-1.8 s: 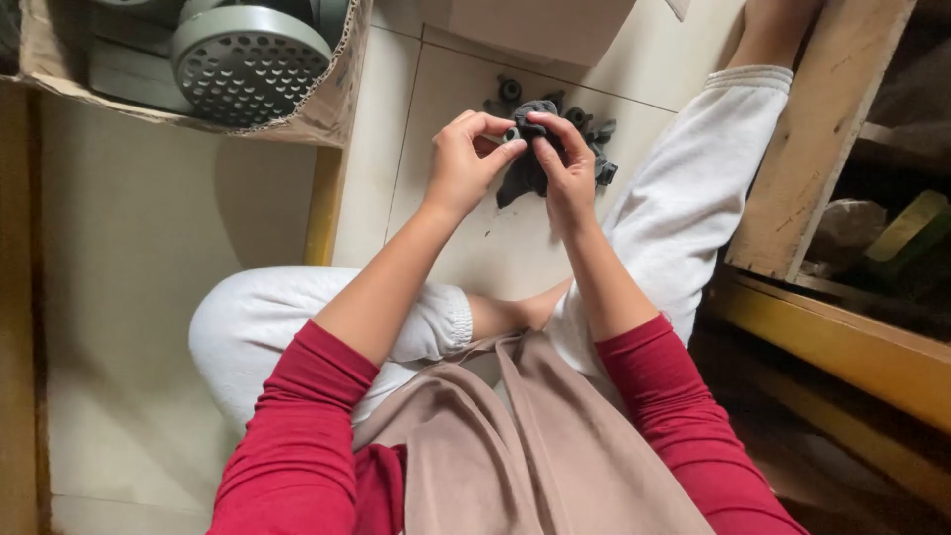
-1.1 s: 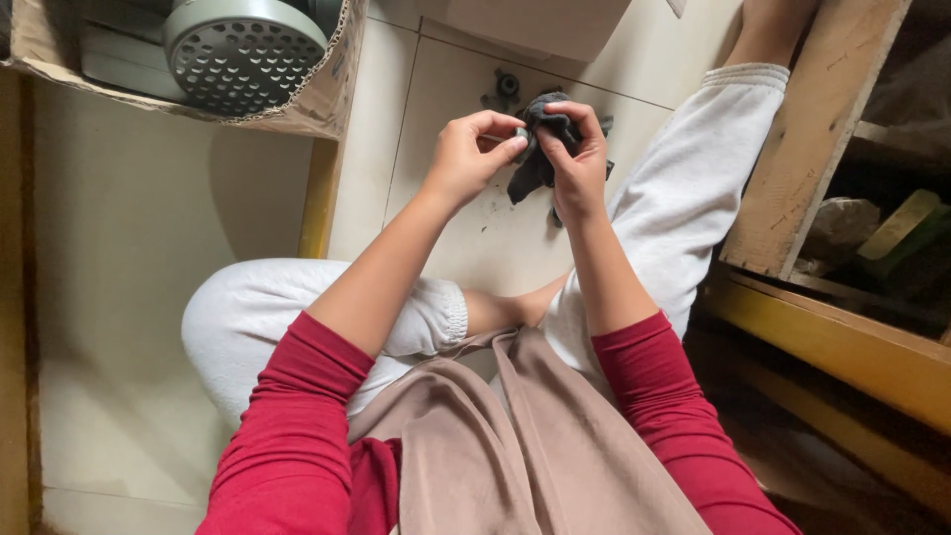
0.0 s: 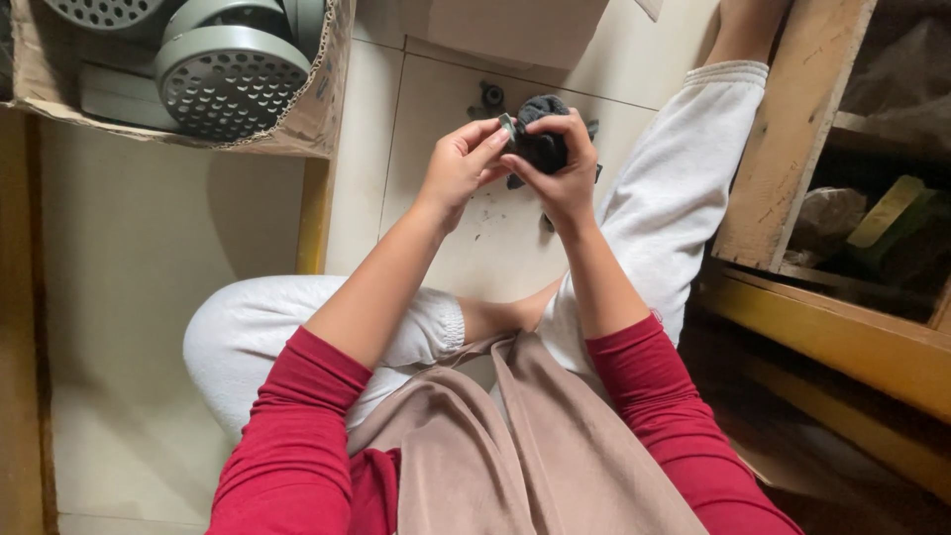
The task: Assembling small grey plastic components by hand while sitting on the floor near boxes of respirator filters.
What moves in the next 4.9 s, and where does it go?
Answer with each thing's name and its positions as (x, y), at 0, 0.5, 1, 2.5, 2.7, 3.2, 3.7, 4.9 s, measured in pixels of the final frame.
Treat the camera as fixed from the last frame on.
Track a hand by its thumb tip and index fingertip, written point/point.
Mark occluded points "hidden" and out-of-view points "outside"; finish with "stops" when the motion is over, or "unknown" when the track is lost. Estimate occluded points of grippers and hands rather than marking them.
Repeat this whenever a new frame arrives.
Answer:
dark grey cloth: (542, 137) (545, 145) (538, 150) (543, 157) (536, 141) (544, 163) (527, 173) (531, 151)
small grey plastic component: (508, 129) (510, 136) (508, 136) (525, 136) (518, 140) (532, 150) (521, 153) (500, 134)
left hand: (507, 131)/(513, 121) (511, 139)/(515, 136) (510, 143)/(512, 133) (515, 140)/(505, 136) (509, 144)/(499, 142) (521, 152)/(514, 149) (508, 146)/(510, 138) (496, 143)/(500, 129)
right hand: (500, 154)/(529, 131) (510, 155)/(540, 155) (504, 161)/(537, 161) (557, 117)/(552, 111) (561, 122)/(540, 102) (575, 119)/(567, 102) (547, 126)/(539, 109) (517, 146)/(532, 113)

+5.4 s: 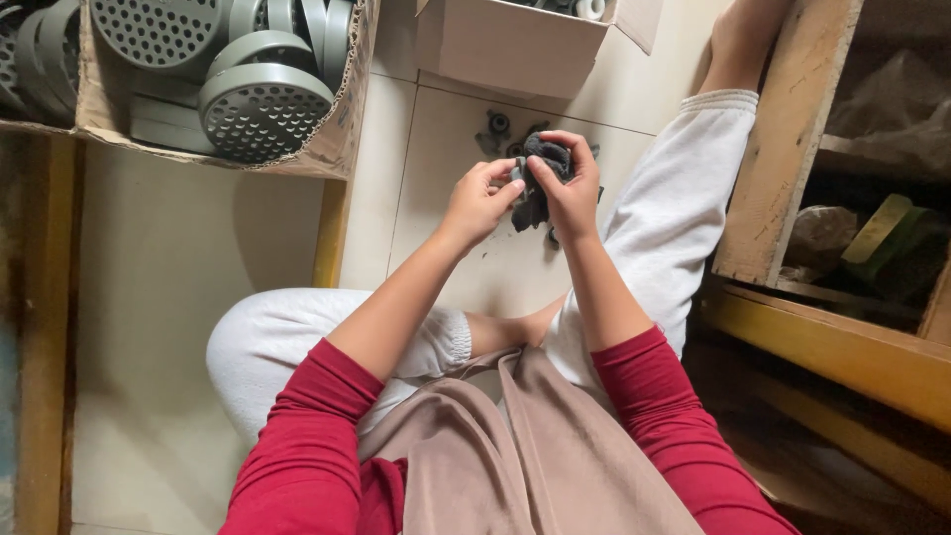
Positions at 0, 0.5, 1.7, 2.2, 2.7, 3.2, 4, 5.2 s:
dark grey cloth: (539, 175) (545, 177) (530, 199) (524, 193) (521, 190) (534, 169) (532, 177) (534, 201)
small grey plastic component: (517, 169) (508, 161) (519, 171) (507, 155) (508, 149) (503, 147) (504, 169) (509, 173)
left hand: (520, 183)/(522, 161) (516, 174)/(506, 152) (518, 183)/(522, 164) (500, 162)/(499, 141) (506, 159)/(505, 139) (508, 159)/(505, 124) (503, 168)/(500, 163) (509, 184)/(507, 157)
right hand: (531, 157)/(545, 133) (567, 145)/(569, 121) (534, 158)/(538, 148) (524, 160)/(519, 151) (510, 169)/(514, 151) (533, 153)/(535, 136) (520, 189)/(518, 179) (516, 190)/(525, 177)

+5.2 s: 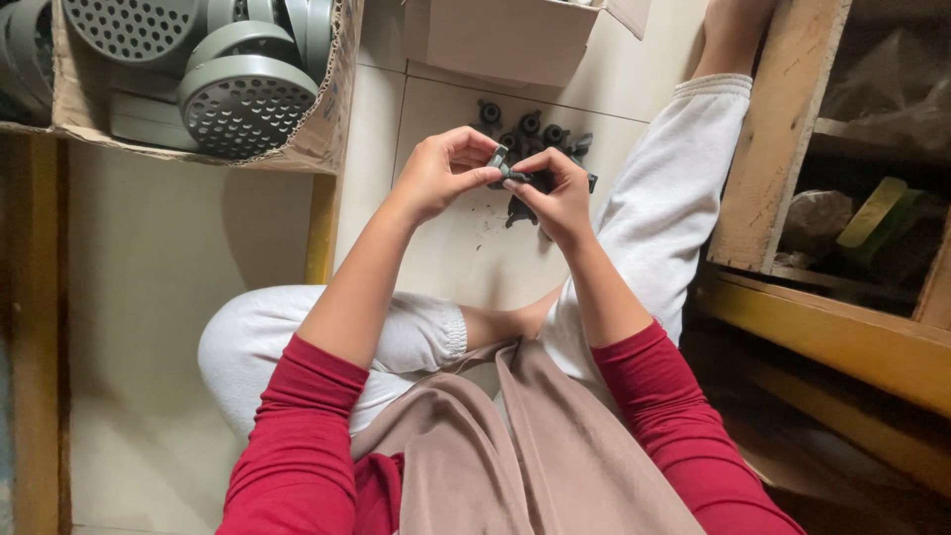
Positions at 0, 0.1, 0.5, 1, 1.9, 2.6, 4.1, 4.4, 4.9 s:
dark grey cloth: (528, 193) (518, 198) (530, 172) (521, 189) (607, 172) (601, 167) (546, 165) (548, 179) (567, 173)
small grey plastic component: (501, 165) (500, 159) (497, 138) (507, 155) (529, 212) (543, 206) (515, 160) (540, 153) (558, 104)
left hand: (501, 176)/(499, 149) (501, 172)/(503, 144) (490, 144)/(496, 117) (501, 150)/(503, 132) (521, 211)/(520, 207) (549, 219)/(534, 200) (515, 148)/(513, 165) (537, 164)/(530, 144) (554, 105)/(550, 93)
right hand: (509, 182)/(518, 169) (510, 174)/(518, 162) (554, 142)/(555, 130) (526, 151)/(523, 138) (653, 121)/(642, 137) (625, 129)/(627, 125) (506, 166)/(540, 149) (611, 137)/(559, 145) (611, 129)/(589, 139)

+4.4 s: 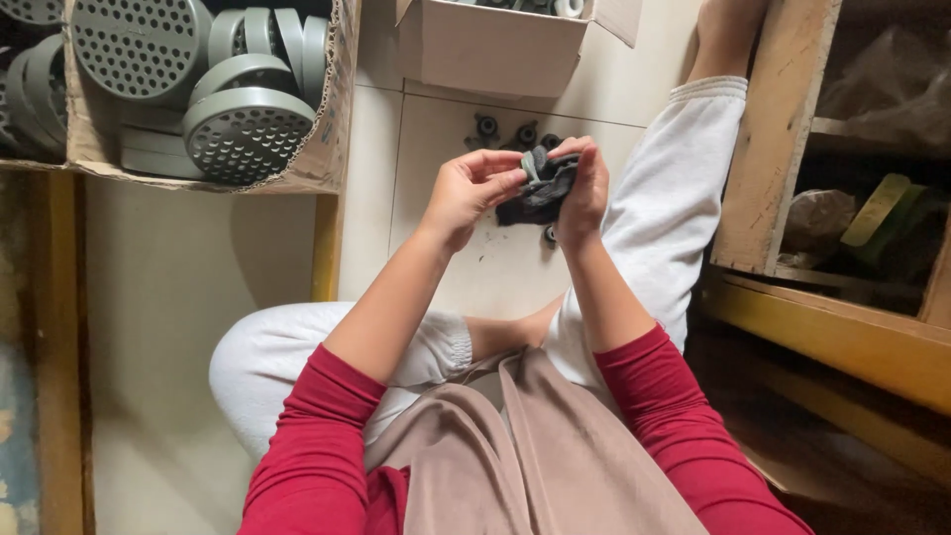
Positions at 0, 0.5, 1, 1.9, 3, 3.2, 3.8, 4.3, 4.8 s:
dark grey cloth: (541, 190) (562, 181) (578, 168) (485, 234) (508, 189) (504, 217) (509, 193) (515, 196) (507, 196)
small grey plastic component: (532, 165) (546, 117) hidden hidden hidden hidden hidden hidden hidden
small grey plastic component: (475, 143) (475, 143) (475, 143) (477, 190) (493, 185) (496, 179) (492, 177) (505, 199) (487, 186)
left hand: (529, 176)/(523, 156) (542, 118)/(538, 106) (495, 56)/(502, 40) (466, 214)/(477, 179) (493, 181)/(495, 187) (504, 193)/(493, 182) (491, 186)/(493, 166) (493, 191)/(507, 185) (499, 189)/(488, 173)
right hand: (600, 147)/(550, 156) (603, 137)/(582, 147) (600, 160)/(586, 146) (499, 180)/(468, 177) (504, 168)/(503, 171) (509, 161)/(505, 170) (506, 167)/(490, 146) (517, 146)/(511, 152) (499, 162)/(498, 160)

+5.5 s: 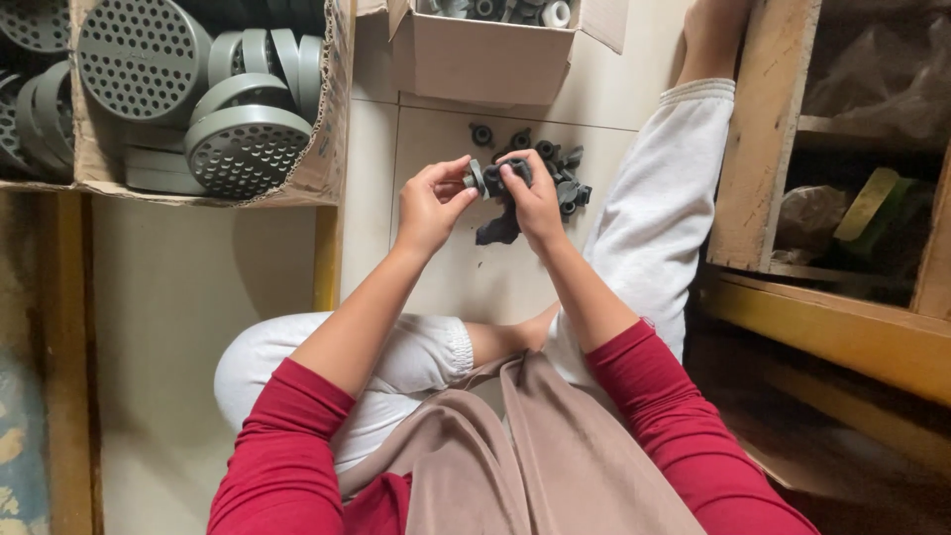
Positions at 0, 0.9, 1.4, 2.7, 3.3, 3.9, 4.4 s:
dark grey cloth: (504, 199) (503, 196) (483, 205) (503, 209) (509, 204) (528, 201) (587, 160)
small grey plastic component: (475, 178) (490, 193) (470, 169) (485, 175) (485, 183) (477, 52) hidden
left hand: (473, 192)/(466, 157) (495, 206)/(488, 187) (462, 173)/(461, 160) (476, 176)/(481, 161) (480, 180)/(483, 164) (472, 52)/(468, 41) (521, 29)/(515, 14)
right hand: (504, 165)/(496, 162) (503, 169)/(498, 159) (481, 189)/(488, 180) (490, 181)/(491, 157) (514, 163)/(501, 156) (529, 157)/(525, 171) (610, 152)/(577, 130)

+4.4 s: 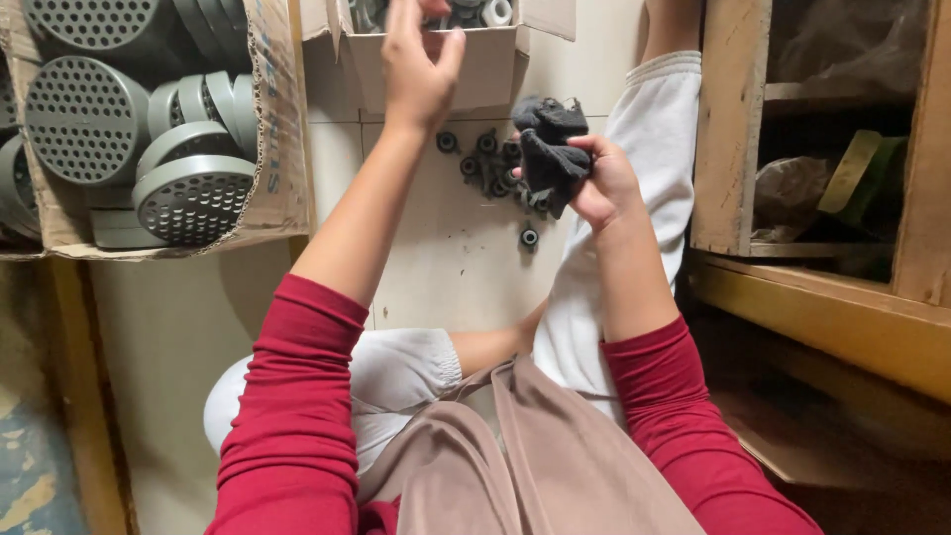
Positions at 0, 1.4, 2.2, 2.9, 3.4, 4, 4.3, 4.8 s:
dark grey cloth: (550, 153) (474, 207) (485, 205) (465, 209) (472, 207) (459, 211) (453, 219) (450, 219)
small grey plastic component: (446, 141) (405, 196) (456, 217) (409, 194) (429, 198) (434, 211) stops
left hand: (456, 30)/(448, 16) (392, 203)/(404, 180) (444, 200)/(461, 217) (389, 173)/(427, 186) (416, 183)/(439, 188) (424, 187)/(431, 211) (423, 187)/(432, 212) (416, 187)/(426, 212)
right hand: (570, 143)/(537, 123) (474, 203)/(468, 165) (470, 220)/(479, 177) (439, 220)/(435, 178) (464, 195)/(467, 169) (442, 206)/(442, 188) (437, 214)/(437, 197) (433, 215)/(434, 201)

